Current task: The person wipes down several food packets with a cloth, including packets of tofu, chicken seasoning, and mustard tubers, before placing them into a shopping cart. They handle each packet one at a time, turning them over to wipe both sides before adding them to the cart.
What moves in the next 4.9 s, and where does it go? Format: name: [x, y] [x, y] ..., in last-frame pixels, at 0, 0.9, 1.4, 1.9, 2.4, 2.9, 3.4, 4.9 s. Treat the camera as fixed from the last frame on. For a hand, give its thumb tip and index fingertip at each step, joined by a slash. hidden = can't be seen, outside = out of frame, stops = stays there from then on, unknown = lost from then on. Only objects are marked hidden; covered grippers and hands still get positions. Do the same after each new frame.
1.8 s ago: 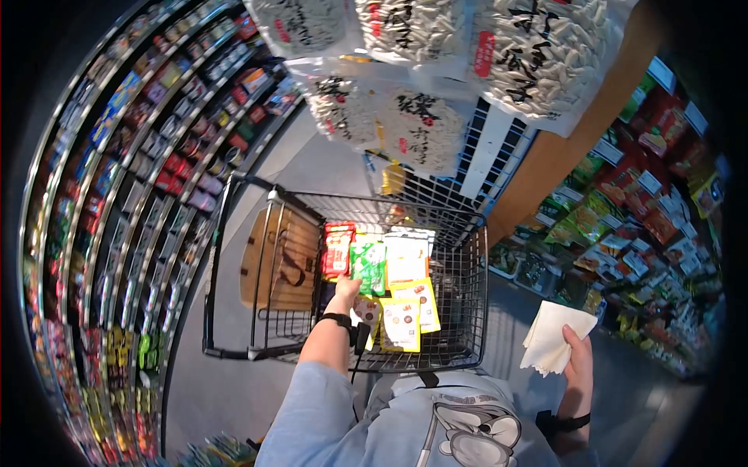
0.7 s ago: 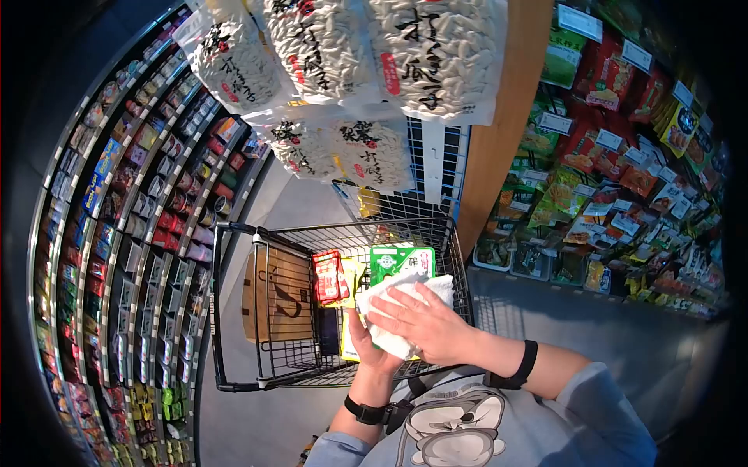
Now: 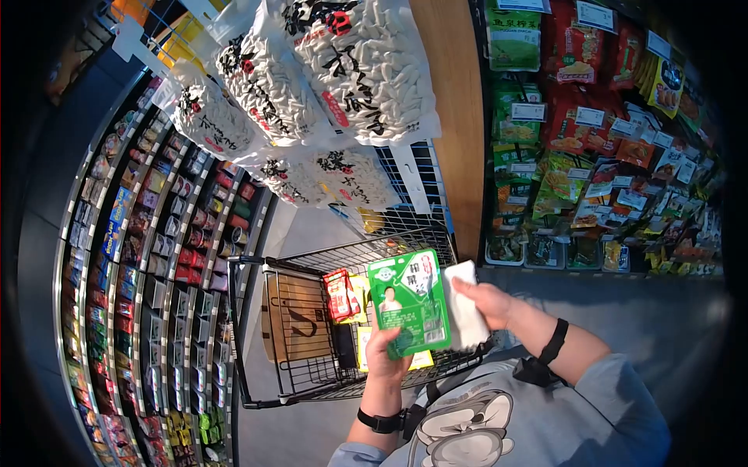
white cloth: [464, 307] [423, 305] [513, 283] [524, 334] [567, 206] [555, 149] [547, 148] [508, 282]
green mustard tuber packet: [409, 304] [427, 285] [437, 323] [491, 282] [540, 176] [531, 128] [525, 130] hidden
left hand: [400, 331]/[392, 291] [366, 316]/[408, 288] [407, 351]/[434, 315] [480, 302]/[475, 265] [534, 184]/[515, 163] [528, 151]/[506, 122] [524, 152]/[507, 127] [395, 308]/[384, 305]
right hand: [452, 282]/[435, 292] [431, 346]/[395, 328] [510, 287]/[507, 279] [504, 311]/[505, 302] [553, 199]/[551, 200] [546, 149]/[549, 153] [540, 148]/[541, 149] [501, 278]/[501, 267]

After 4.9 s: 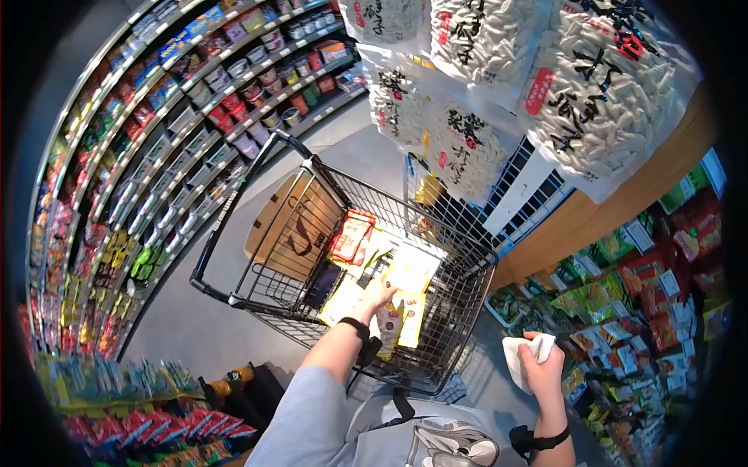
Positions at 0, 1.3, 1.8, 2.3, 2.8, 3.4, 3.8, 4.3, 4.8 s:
white cloth: [526, 356] [372, 338] [449, 304] [471, 365] [386, 355] [500, 333] [498, 404] outside outside
orange and white seasoning packet: [410, 270] [378, 293] [401, 341] [440, 320] [417, 299] [418, 338] [463, 361] [548, 448] outside
left hand: [397, 288]/[387, 277] [309, 297]/[376, 285] [360, 380]/[410, 344] [407, 344]/[389, 277] [338, 287]/[416, 285] [373, 346]/[417, 329] [446, 362]/[458, 344] [527, 462]/[535, 451] outside
right hand: [524, 349]/[530, 339] [351, 370]/[327, 339] [433, 327]/[446, 295] [460, 351]/[458, 327] [377, 380]/[348, 359] [490, 348]/[501, 326] [484, 398]/[494, 375] outside/[563, 462] outside

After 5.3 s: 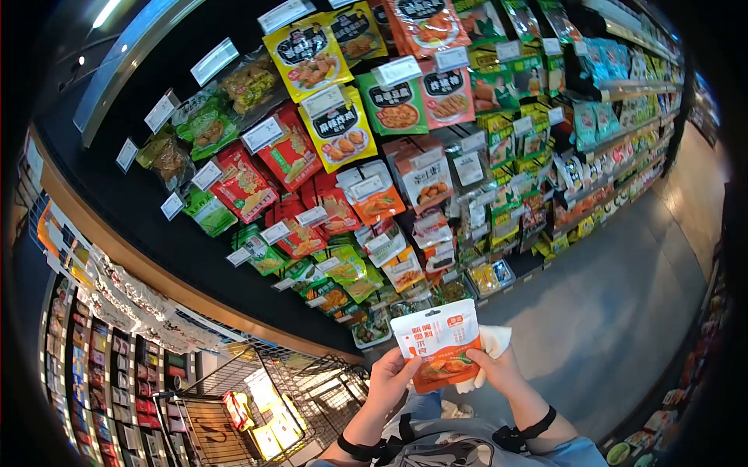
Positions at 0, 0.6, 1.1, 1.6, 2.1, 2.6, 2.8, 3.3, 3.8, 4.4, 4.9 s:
white cloth: [491, 348] [421, 240] [413, 202] [411, 197] [441, 210] [449, 230] [427, 253] [355, 372] [293, 460] [236, 421] [241, 406]
orange and white seasoning packet: [439, 346] [387, 244] [380, 213] [375, 204] [369, 198] stops
left hand: [417, 359]/[420, 347] [356, 234]/[359, 234] [349, 204]/[353, 205] [352, 200]/[342, 199] [388, 202]/[377, 187] [392, 232]/[375, 210] [381, 286]/[371, 274] [340, 447]/[331, 443] outside outside [235, 431]/[238, 430]
right hand: [469, 353]/[469, 334] [406, 242]/[411, 232] [398, 209]/[399, 199] [404, 194]/[402, 195] [446, 202]/[443, 203] [450, 223]/[447, 221] [428, 247]/[424, 245] [350, 363]/[347, 360] [286, 455]/[289, 450] [229, 414]/[233, 412] [235, 401]/[240, 396]

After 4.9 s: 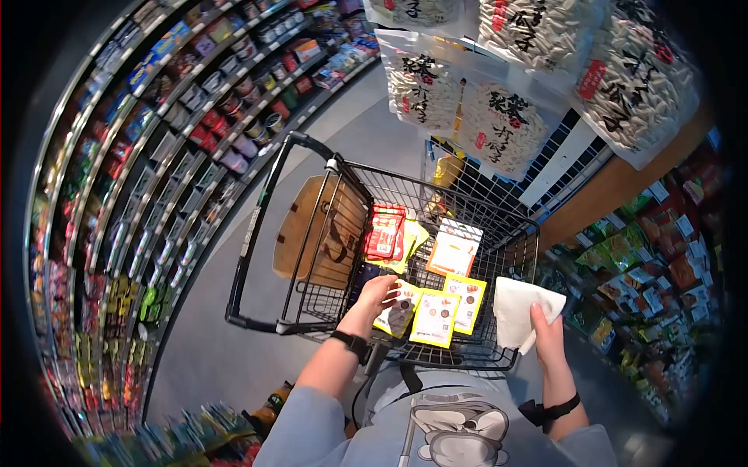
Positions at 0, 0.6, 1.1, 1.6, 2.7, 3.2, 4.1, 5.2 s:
white cloth: [525, 312] [503, 310] [526, 283] [498, 298] [563, 331] [563, 364] outside [638, 465]
yellow chicken seasoning packet: [409, 239] [407, 244] [448, 267] [503, 275] [553, 298] [530, 385] outside [652, 441]
left hand: [396, 279]/[398, 280] [402, 265]/[403, 270] [420, 292]/[442, 270] [469, 334]/[480, 292] [533, 328]/[549, 291] [506, 395]/[531, 348] outside [662, 437]/[659, 432]
right hand: [534, 306]/[531, 297] [512, 309]/[510, 300] [516, 301]/[521, 279] [480, 345]/[481, 305] [543, 379]/[552, 354] [535, 401]/[550, 388] outside outside/[644, 462]

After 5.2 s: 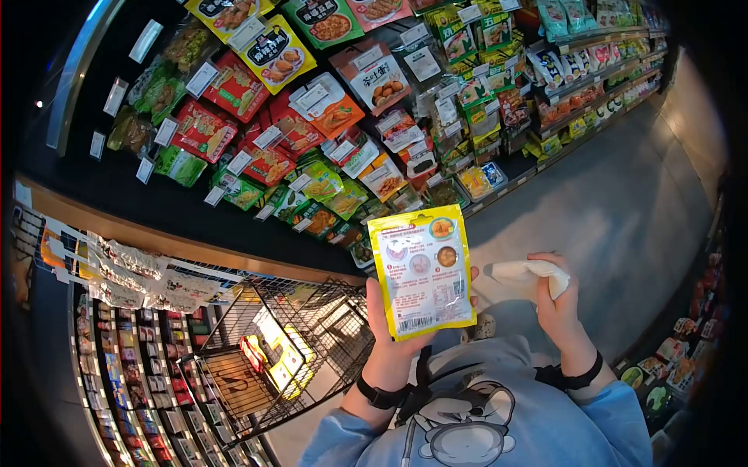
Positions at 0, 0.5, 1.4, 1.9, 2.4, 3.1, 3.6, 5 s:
white cloth: [532, 274] [516, 179] [450, 93] [466, 65] [485, 64] [498, 66] [499, 66] outside
yellow chicken seasoning packet: [422, 272] [395, 194] [355, 94] [374, 80] [392, 78] [402, 83] [407, 79] outside
right hand: [543, 278]/[533, 261] [530, 176]/[519, 165] [458, 85]/[450, 83] [469, 59]/[464, 61] [493, 59]/[481, 56] [506, 60]/[494, 58] [496, 63]/[480, 58] outside

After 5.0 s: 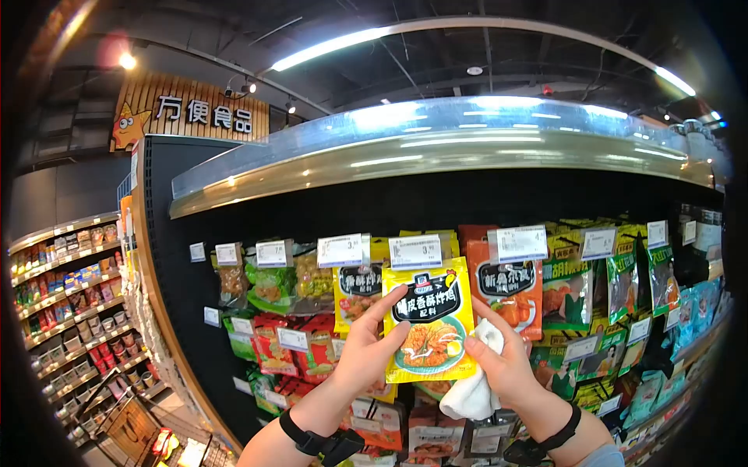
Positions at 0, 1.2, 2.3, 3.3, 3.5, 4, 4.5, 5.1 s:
white cloth: [477, 376] [462, 362] [471, 458] hidden hidden outside [125, 441] [151, 436]
yellow chicken seasoning packet: [429, 321] [434, 313] [431, 292] hidden hidden hidden hidden hidden
left hand: [410, 327]/[407, 290] [442, 316]/[426, 270] outside/[403, 459] unknown
right hand: [469, 341]/[471, 303] [457, 327]/[464, 296] [470, 437]/[464, 424] unknown

